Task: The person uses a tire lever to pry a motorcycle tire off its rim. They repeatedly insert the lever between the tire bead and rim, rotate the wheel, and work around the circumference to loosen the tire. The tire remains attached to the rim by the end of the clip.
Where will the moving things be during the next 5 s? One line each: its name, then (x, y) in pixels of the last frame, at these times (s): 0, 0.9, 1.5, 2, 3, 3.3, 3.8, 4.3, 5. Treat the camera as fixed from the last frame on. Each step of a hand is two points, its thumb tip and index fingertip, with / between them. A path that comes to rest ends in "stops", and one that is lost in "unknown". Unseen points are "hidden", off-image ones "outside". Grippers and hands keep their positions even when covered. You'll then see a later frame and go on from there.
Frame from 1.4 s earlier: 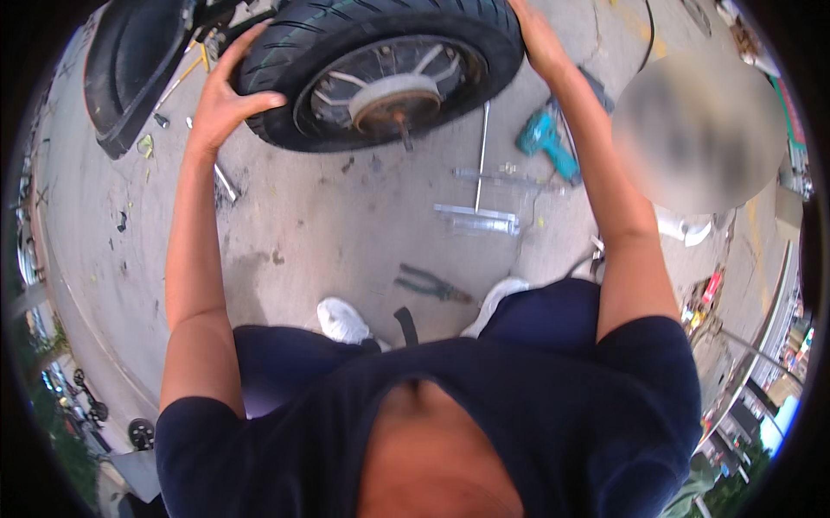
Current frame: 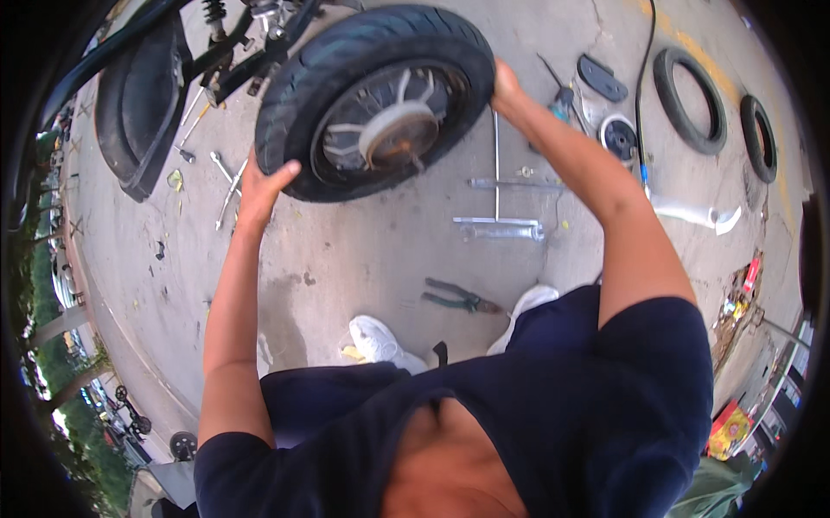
motorcycle wheel with black tire: (379, 106) (356, 91) (349, 88) (366, 87) (359, 115) (355, 108) (356, 108) (355, 101) (356, 94)
tire inflator with gauge and air hose: (645, 185) (645, 185) (643, 241) (641, 248) (554, 227) (547, 228) (548, 224) (545, 222) (541, 213)
left hand: (293, 159)/(275, 131) (270, 92)/(267, 103) (251, 97)/(250, 103) (284, 90)/(274, 93) (294, 81)/(289, 74) (286, 84)/(273, 82) (292, 84)/(276, 80) (292, 85)/(274, 82) (283, 92)/(267, 86)
right hand: (486, 49)/(463, 48) (493, 192)/(497, 187) (579, 311)/(577, 308) (627, 297)/(622, 292) (440, 184)/(445, 174) (430, 156)/(439, 151) (432, 143)/(442, 130) (421, 128)/(439, 120) (410, 125)/(419, 132)

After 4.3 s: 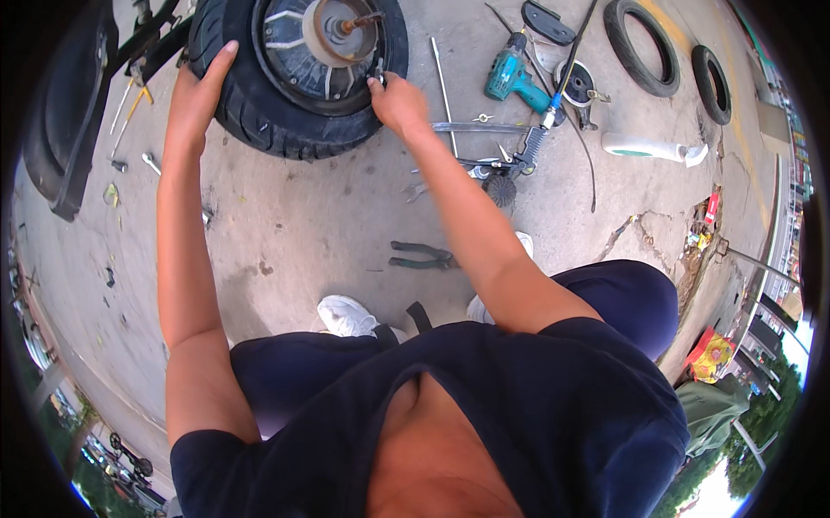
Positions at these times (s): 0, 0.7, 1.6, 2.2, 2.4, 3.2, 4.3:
motorcycle wheel with black tire: (301, 57) (300, 51) (303, 66) (303, 47) (301, 47) (299, 51) (328, 50)
left hand: (232, 44)/(209, 50) (221, 54)/(201, 56) (237, 55)/(207, 53) (231, 61)/(208, 59) (227, 61)/(207, 59) (175, 81)/(214, 62) (233, 35)/(261, 15)
right hand: (371, 83)/(388, 75) (359, 82)/(368, 88) (523, 153)/(498, 149) (524, 161)/(514, 159) stops

